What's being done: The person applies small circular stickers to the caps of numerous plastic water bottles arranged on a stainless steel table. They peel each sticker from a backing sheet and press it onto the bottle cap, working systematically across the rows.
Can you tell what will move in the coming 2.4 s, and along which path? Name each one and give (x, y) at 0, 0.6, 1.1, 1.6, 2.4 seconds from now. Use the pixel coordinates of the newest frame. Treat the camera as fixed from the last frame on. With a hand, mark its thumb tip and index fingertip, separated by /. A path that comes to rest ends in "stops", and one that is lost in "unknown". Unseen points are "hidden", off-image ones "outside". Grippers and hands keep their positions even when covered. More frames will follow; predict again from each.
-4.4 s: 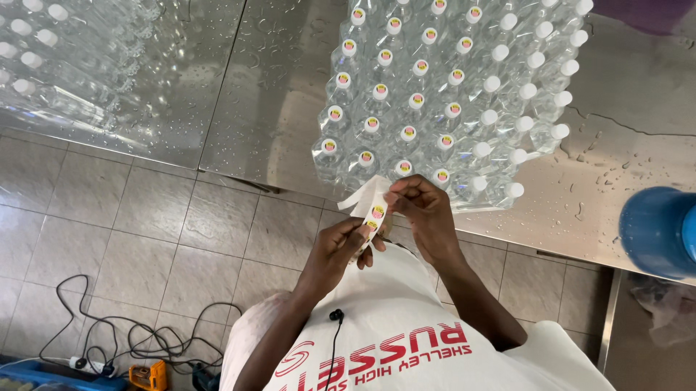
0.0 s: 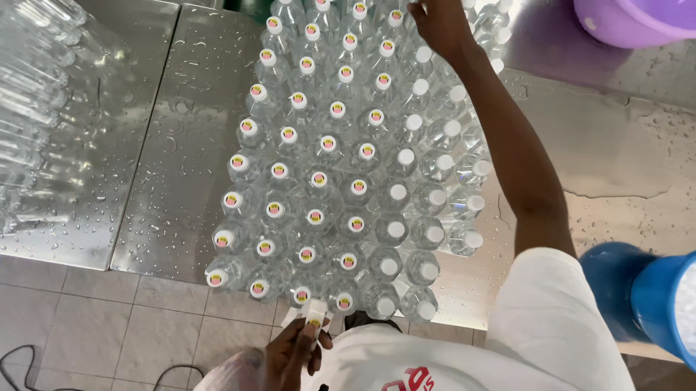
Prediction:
white backing strip of round stickers: (312, 319) outside outside outside outside
left hand: (311, 323)/(330, 327) outside outside outside outside
right hand: (411, 4)/(423, 11) outside outside outside (375, 383)/(373, 361)

